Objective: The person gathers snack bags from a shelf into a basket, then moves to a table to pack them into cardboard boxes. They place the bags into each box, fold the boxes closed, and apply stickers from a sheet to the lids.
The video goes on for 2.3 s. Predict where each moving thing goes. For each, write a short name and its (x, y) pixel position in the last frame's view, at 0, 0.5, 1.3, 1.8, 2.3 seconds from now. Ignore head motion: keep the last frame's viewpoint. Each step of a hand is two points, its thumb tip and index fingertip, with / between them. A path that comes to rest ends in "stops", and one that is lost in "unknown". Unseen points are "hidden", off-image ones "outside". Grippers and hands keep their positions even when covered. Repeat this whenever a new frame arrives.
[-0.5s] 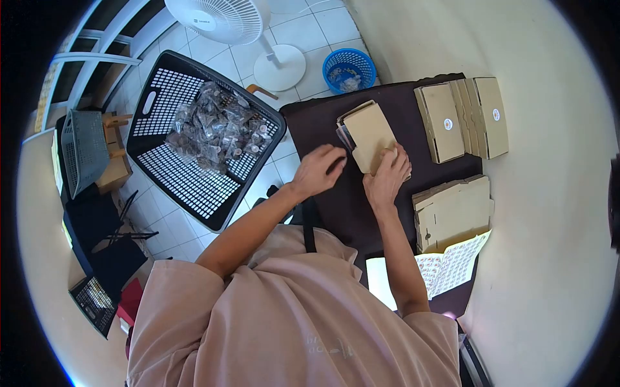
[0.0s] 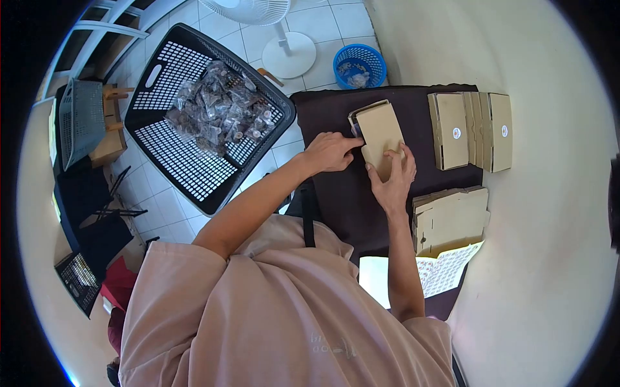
brown cardboard box: (380, 138) (380, 139) (380, 138) (384, 146) (360, 178)
left hand: (347, 157)/(358, 143) (349, 152)/(361, 139) (367, 139)/(359, 112) (370, 135)/(361, 112) (342, 177)/(331, 143)
right hand: (371, 167)/(387, 154) (368, 162)/(383, 151) (371, 162)/(380, 154) (394, 170)/(418, 167) (373, 202)/(405, 195)

